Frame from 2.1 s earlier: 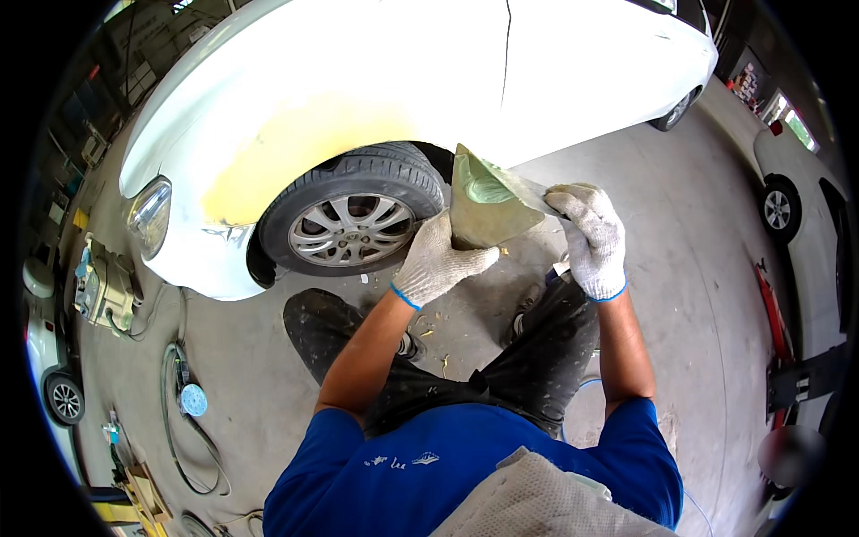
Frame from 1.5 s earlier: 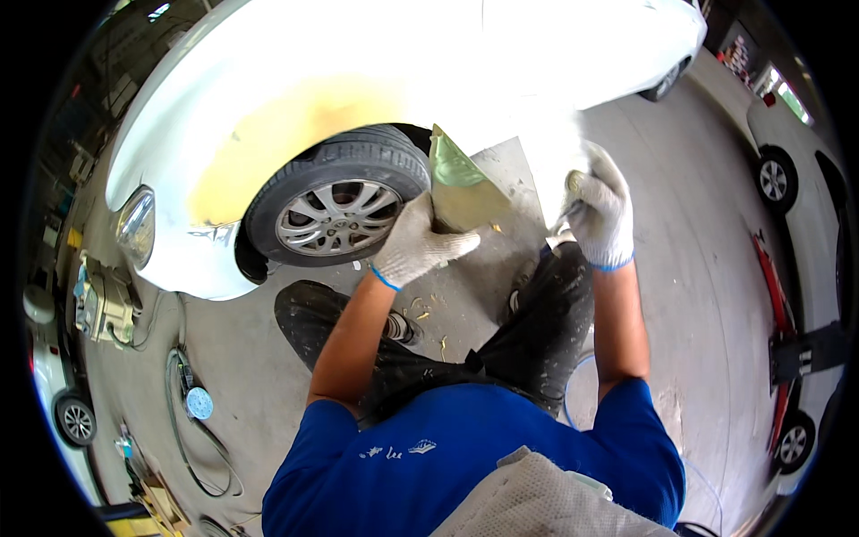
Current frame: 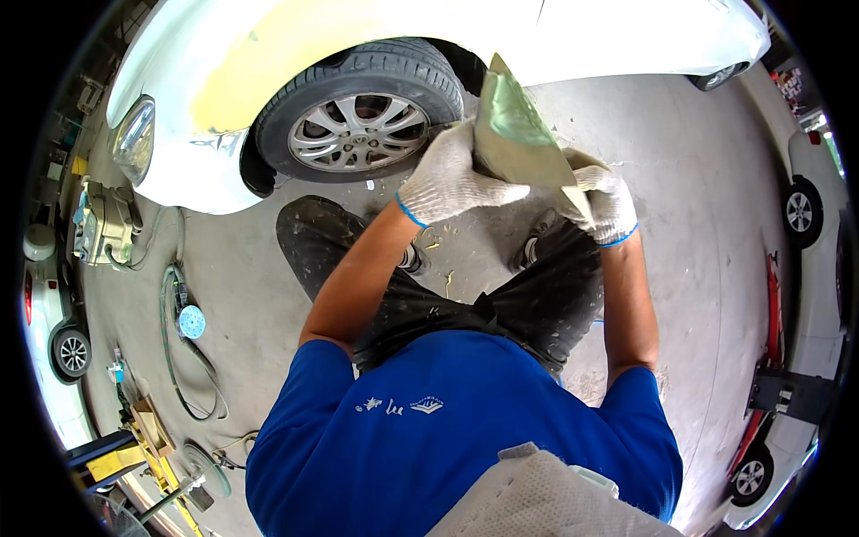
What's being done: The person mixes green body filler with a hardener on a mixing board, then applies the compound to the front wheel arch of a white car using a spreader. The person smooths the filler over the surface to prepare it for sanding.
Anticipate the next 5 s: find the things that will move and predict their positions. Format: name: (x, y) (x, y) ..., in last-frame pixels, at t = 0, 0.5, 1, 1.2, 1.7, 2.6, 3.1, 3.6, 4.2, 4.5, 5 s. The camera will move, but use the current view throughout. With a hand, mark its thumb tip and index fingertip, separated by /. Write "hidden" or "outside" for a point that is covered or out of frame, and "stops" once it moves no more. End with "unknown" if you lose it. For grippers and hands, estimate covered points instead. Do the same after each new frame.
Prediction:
triangular mixing blade with green filler: (515, 134) (487, 100) (514, 125) (501, 107) (511, 101) (528, 115) (521, 116) (504, 94) stops
wide metal spreader: (572, 191) (588, 117) (598, 99) (575, 110) (571, 112) (573, 89) (583, 99) (575, 114) (582, 111) (559, 129) (570, 122)
left hand: (523, 197)/(507, 135) (517, 168)/(498, 139) (526, 179)/(507, 148) (521, 171)/(505, 145) (526, 163)/(511, 137) (533, 180)/(517, 151) (531, 177)/(512, 148) (531, 156)/(515, 138) (524, 159)/(505, 142) stops
right hand: (588, 176)/(557, 159) (612, 156)/(617, 126) (606, 150)/(612, 126) (597, 144)/(602, 118) (584, 140)/(586, 117) (571, 144)/(576, 119) (582, 144)/(588, 118) (579, 146)/(580, 122) (580, 148)/(584, 120) (570, 153)/(574, 125) (577, 149)/(578, 123)

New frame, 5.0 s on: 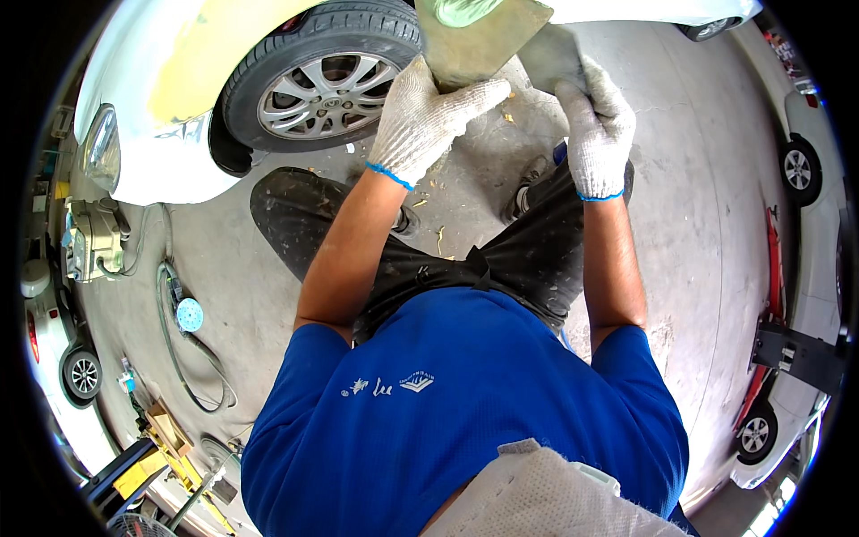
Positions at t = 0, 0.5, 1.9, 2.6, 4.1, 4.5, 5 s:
triangular mixing blade with green filler: (474, 36) (466, 45) (495, 60) (510, 103) (488, 96) (443, 67) (443, 65)
wide metal spreader: (552, 58) (559, 52) (551, 50) (603, 126) (573, 85) (558, 87) (525, 99)
left hand: (501, 100)/(484, 86) (497, 103)/(478, 91) (511, 122)/(493, 96) (509, 166)/(494, 114) (498, 164)/(479, 134) (478, 129)/(456, 113) (475, 127)/(458, 116)
right hand: (562, 86)/(561, 58) (566, 87)/(565, 61) (557, 100)/(555, 75) (577, 99)/(545, 95) (597, 90)/(583, 88) (584, 97)/(587, 80) (552, 112)/(563, 90)

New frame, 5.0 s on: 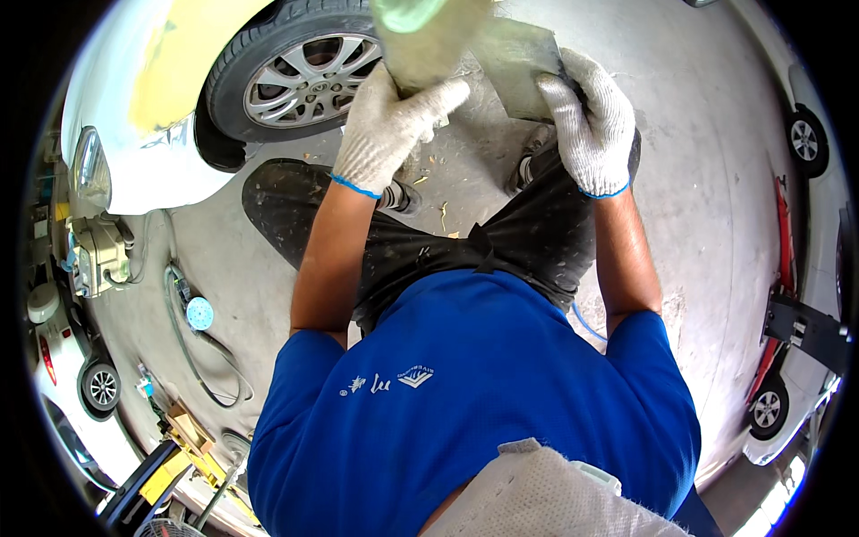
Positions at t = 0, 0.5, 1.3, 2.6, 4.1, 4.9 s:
triangular mixing blade with green filler: (424, 35) (423, 41) (436, 65) (431, 102) (491, 70) (485, 3)
wide metal spreader: (517, 64) (507, 78) (660, 90) (599, 187) (686, 162) outside
left hand: (464, 98)/(446, 88) (463, 94)/(442, 85) (460, 114)/(434, 90) (448, 136)/(431, 134) (500, 110)/(484, 99) (514, 74)/(477, 18)
right hand: (548, 77)/(558, 52) (539, 94)/(540, 60) (680, 108)/(672, 97) (610, 187)/(608, 185) (700, 185)/(700, 172) (658, 84)/(641, 30)

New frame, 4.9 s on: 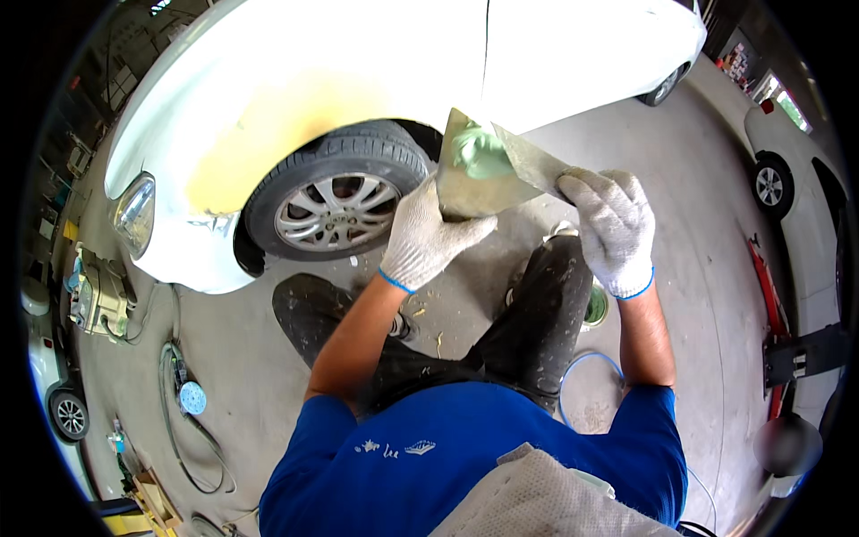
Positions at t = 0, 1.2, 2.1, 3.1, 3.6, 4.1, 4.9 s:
triangular mixing blade with green filler: (478, 172) (436, 143) (441, 160) (420, 199) (477, 248) (467, 227) (447, 202)
wide metal spreader: (534, 164) (525, 133) (509, 160) (499, 201) (499, 226) (503, 237) (495, 193)
left hand: (495, 223)/(473, 182) (475, 208)/(463, 188) (472, 209)/(459, 199) (454, 262)/(445, 228) (476, 284)/(466, 240) (475, 273)/(463, 230) (461, 243)/(449, 225)
right hand: (587, 213)/(569, 182) (539, 172)/(537, 147) (528, 186)/(523, 161) (532, 218)/(517, 186) (517, 233)/(485, 213) (516, 247)/(485, 231) (519, 226)/(515, 205)

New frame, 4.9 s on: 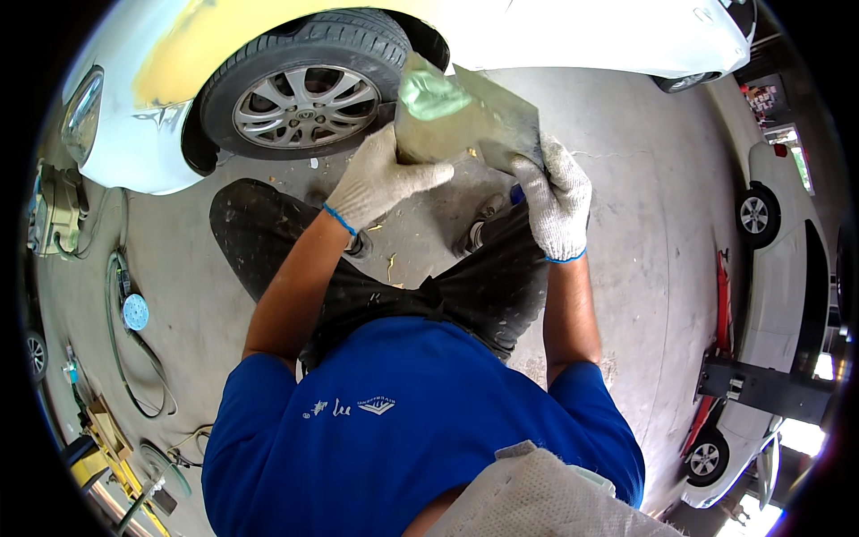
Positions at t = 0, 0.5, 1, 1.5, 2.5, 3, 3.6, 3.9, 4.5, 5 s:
triangular mixing blade with green filler: (440, 113) (441, 119) (433, 149) (410, 140) (372, 132) (354, 158) (397, 156) (397, 157) (390, 162) (402, 160)
wide metal spreader: (503, 118) (505, 105) (490, 111) (477, 160) (389, 164) (365, 191) (366, 154) (371, 163) (366, 171) (378, 165)
round metal can lid: hidden hidden hidden hidden (529, 228) (504, 230) (570, 231) (565, 245) (563, 252) (562, 253)
left hand: (448, 166)/(436, 142) (449, 175)/(434, 151) (442, 202)/(429, 169) (432, 206)/(424, 167) (387, 178)/(374, 173) (372, 198)/(358, 197) (410, 195)/(401, 194) (409, 194)/(400, 191) (403, 199)/(395, 194) (415, 197)/(405, 190)
right hand: (522, 163)/(524, 138) (512, 155)/(516, 130) (515, 154)/(523, 115) (509, 180)/(483, 136) (566, 231)/(561, 235) (499, 248)/(488, 243) (566, 249)/(565, 257) (548, 258)/(555, 259) (535, 247)/(544, 240) (543, 265)/(553, 256)

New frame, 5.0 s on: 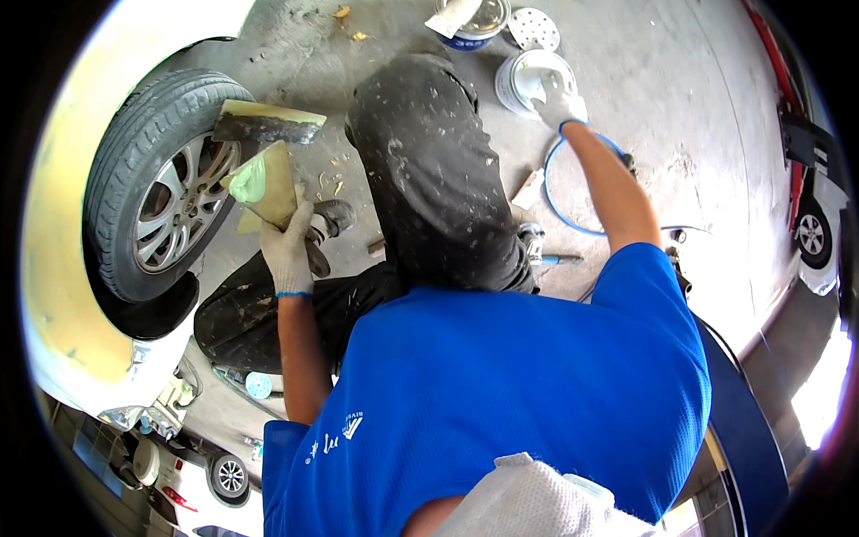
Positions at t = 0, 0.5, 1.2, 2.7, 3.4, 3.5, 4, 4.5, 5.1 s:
triangular mixing blade with green filler: (264, 184) (262, 189) (234, 185) (238, 210) (241, 203) (241, 204) (245, 201) stops
wide metal spreader: (251, 219) (252, 221) (213, 232) (223, 246) (225, 241) (225, 242) (226, 236) stops
white hardener tube: (529, 189) (535, 182) (571, 193) (270, 274) (273, 265) stops
left hand: (307, 201)/(299, 193) (302, 209)/(298, 219) (282, 208)/(273, 202) (275, 235)/(263, 222) (279, 229)/(269, 219) stops
right hand: (537, 95)/(544, 76) (519, 180)/(531, 185) (615, 106)/(604, 77) (282, 240)/(296, 216) (284, 235)/(295, 214) (283, 234)/(294, 215) (287, 213)/(297, 198) stops

